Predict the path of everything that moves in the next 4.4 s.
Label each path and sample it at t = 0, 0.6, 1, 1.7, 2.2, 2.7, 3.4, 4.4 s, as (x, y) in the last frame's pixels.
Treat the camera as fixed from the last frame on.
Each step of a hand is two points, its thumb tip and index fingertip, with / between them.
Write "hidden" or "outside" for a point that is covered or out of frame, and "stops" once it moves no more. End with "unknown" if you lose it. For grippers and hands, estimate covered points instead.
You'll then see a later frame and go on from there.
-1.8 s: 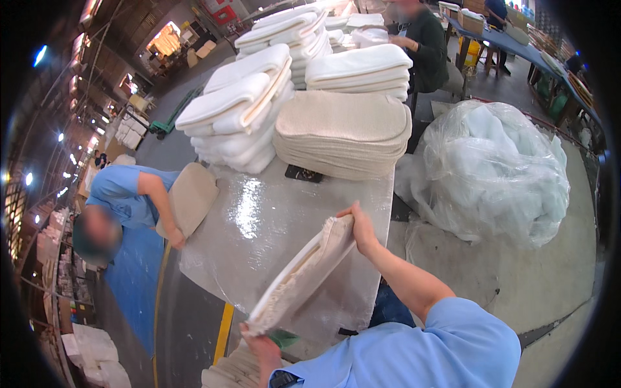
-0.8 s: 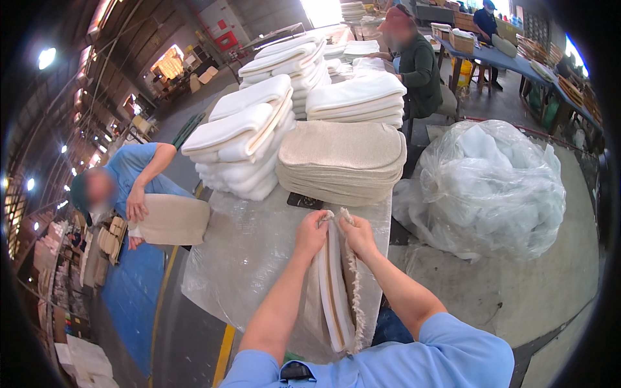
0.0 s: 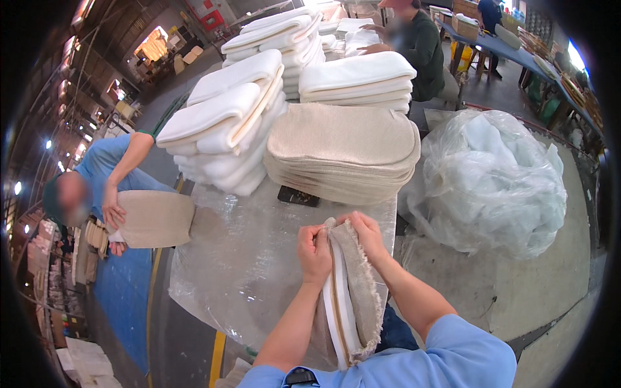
beige fabric-covered chair pad: (346, 296) (338, 295) (333, 295) (288, 297) (263, 337) (254, 330) (339, 349) (354, 343)
left hand: (323, 231)/(324, 231) (310, 238)/(311, 241) (302, 234)/(303, 237) (237, 315)/(241, 289) (226, 334)/(227, 316) (190, 369)/(200, 358) (280, 367)/(288, 369) (322, 326)/(318, 330)
right hand: (348, 217)/(337, 224) (321, 209)/(315, 231) (324, 201)/(308, 221) (345, 212)/(319, 223) (273, 331)/(263, 298) (313, 308)/(307, 287) (398, 329)/(394, 309) (354, 292)/(355, 290)

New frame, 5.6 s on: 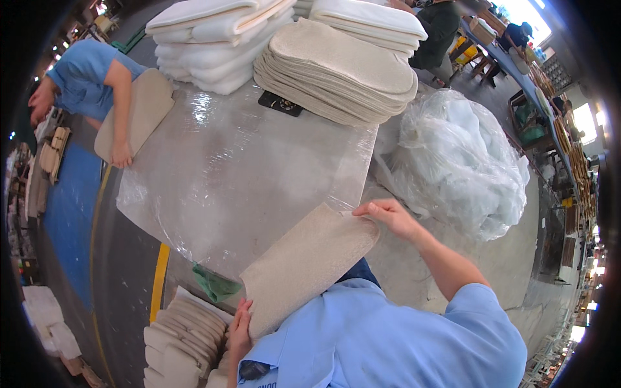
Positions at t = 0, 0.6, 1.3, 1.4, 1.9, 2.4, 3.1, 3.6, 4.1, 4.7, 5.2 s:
left hand: (244, 307)/(249, 301) (237, 295)/(255, 293) (253, 288)/(253, 284) (259, 273)/(252, 266) (297, 240)/(291, 242) (276, 237)/(273, 248) (266, 260)/(264, 267) (283, 242)/(279, 249) (286, 230)/(279, 239) (263, 263)/(256, 269) (283, 251)/(270, 253)
right hand: (363, 206)/(354, 213) (359, 211)/(352, 213) (335, 213)/(337, 211) (335, 211)/(336, 211) (321, 199)/(319, 202) (320, 200)/(317, 204) (314, 198)/(313, 202) (314, 199)/(315, 206) (313, 201)/(314, 208) (312, 206)/(312, 213) (312, 199)/(314, 208)

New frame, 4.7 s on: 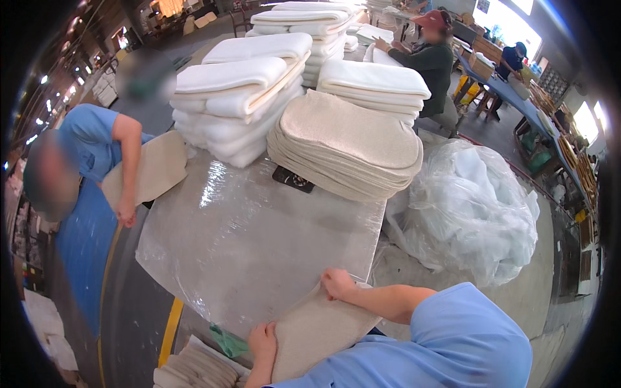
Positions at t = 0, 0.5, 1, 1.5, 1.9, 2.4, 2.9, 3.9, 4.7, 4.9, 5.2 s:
beige fabric-covered chair pad: (318, 330) (320, 322) (326, 315) (321, 325) (321, 328) (324, 327) (322, 328) (323, 322) (315, 256) (324, 251) (285, 334)
left hand: (277, 325)/(270, 329) (296, 315)/(284, 316) (304, 304)/(300, 304) (296, 312)/(290, 313) (287, 310)/(282, 314) (306, 310)/(294, 316) (296, 310)/(289, 314) (298, 329)/(299, 319) (274, 331)/(268, 319) (286, 340)/(292, 324) (258, 325)/(279, 320)
right hand: (323, 275)/(323, 281) (323, 270)/(325, 276) (320, 277)/(323, 277) (312, 297)/(313, 294) (310, 296)/(307, 292) (321, 304)/(323, 297) (317, 296)/(316, 291) (325, 306)/(322, 303) (383, 266)/(381, 238) (372, 293)/(364, 252) (355, 335)/(328, 310)

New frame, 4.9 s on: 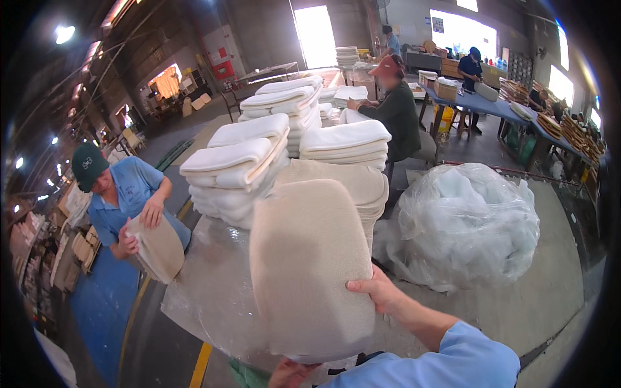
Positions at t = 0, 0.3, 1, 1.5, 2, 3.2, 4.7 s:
beige fabric-covered chair pad: (310, 272) (288, 342) (325, 355) (335, 356) (334, 360) (332, 357) (327, 353)
left hand: (294, 357)/(299, 345) (267, 341)/(285, 339) (306, 356)/(304, 356) (313, 352)/(308, 347) (318, 354)/(309, 349) (292, 356)/(286, 359) (273, 378)/(289, 382)
right hand: (345, 288)/(339, 264) (345, 331)/(317, 312) (329, 357)/(310, 357) (322, 343)/(316, 344) (320, 345)/(310, 343) (314, 324)/(314, 318) (360, 278)/(353, 292)

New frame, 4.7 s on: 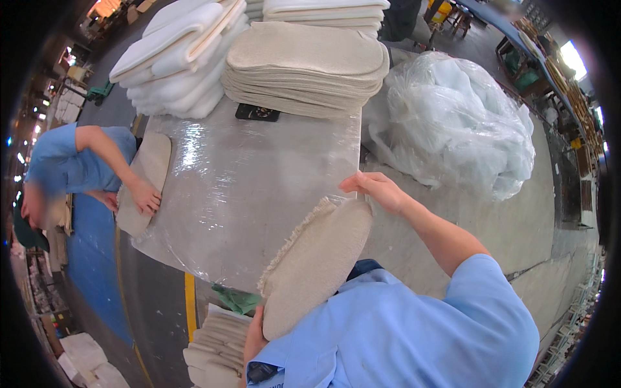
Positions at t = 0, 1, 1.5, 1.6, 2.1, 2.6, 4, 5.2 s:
beige fabric-covered chair pad: (315, 264) (305, 254) (304, 261) (294, 238) (314, 216) (312, 222) (266, 237) (262, 221)
left hand: (260, 305)/(278, 303) (249, 299)/(256, 293) (237, 295)/(244, 281) (222, 279)/(223, 262) (225, 254)/(225, 226) (229, 251)/(228, 235) (208, 194)/(209, 187) (188, 194)/(198, 177)
right hand: (355, 173)/(343, 189) (344, 172)/(337, 184) (371, 201)/(360, 197) (375, 202)/(363, 190) (379, 229)/(374, 206) (374, 236)/(375, 222) (208, 184)/(205, 182) (189, 132)/(186, 152)

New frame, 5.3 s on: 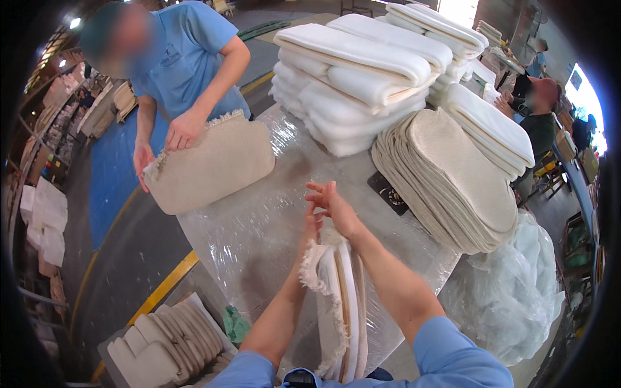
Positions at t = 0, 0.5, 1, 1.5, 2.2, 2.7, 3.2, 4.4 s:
beige fabric-covered chair pad: (338, 306) (339, 307) (351, 311) (345, 305) (327, 312) (337, 321) (300, 329) (326, 354)
left hand: (304, 213)/(314, 202) (315, 214)/(323, 202) (341, 253)/(336, 234) (313, 230)/(326, 223) (327, 238)/(319, 245) (304, 294)/(303, 280) (250, 296)/(258, 292) (235, 368)/(249, 359)
right hand: (334, 178)/(309, 184) (359, 206)/(340, 189) (349, 241)/(351, 243) (355, 254)/(357, 256) (372, 205)/(352, 213) (367, 217)/(337, 244) (348, 305)/(337, 315) (419, 308)/(394, 295)

